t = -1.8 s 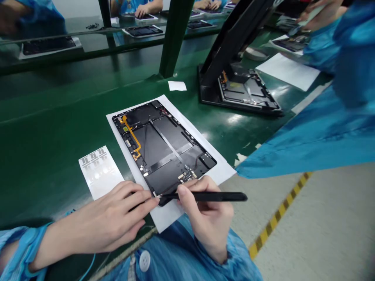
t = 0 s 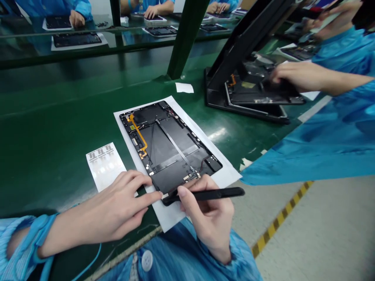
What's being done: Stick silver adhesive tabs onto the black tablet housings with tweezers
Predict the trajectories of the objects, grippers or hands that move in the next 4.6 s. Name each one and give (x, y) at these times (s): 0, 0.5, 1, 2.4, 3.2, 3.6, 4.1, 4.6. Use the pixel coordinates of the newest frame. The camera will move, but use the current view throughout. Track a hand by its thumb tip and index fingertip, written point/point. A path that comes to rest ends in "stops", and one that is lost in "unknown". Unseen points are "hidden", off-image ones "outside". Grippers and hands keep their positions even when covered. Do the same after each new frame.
black tweezers: (205, 194) (207, 203) (205, 202) (215, 174) (212, 171) (213, 171) (225, 175) (218, 175)
black tablet housing with white paper liner: (169, 148) (169, 148) (169, 148) (169, 148) (169, 148) (172, 146) (145, 101) hidden
left hand: (142, 204)/(164, 196) (143, 205)/(164, 196) (143, 205)/(163, 198) (138, 204)/(165, 198) (136, 106)/(133, 106) (140, 97)/(139, 98) (100, 58)/(99, 59) unknown
right hand: (180, 184)/(184, 199) (176, 194)/(181, 201) (180, 193)/(182, 202) (197, 178)/(195, 178) (196, 173)/(186, 174) (199, 173)/(188, 174) (217, 174)/(197, 176) (205, 174)/(188, 176)

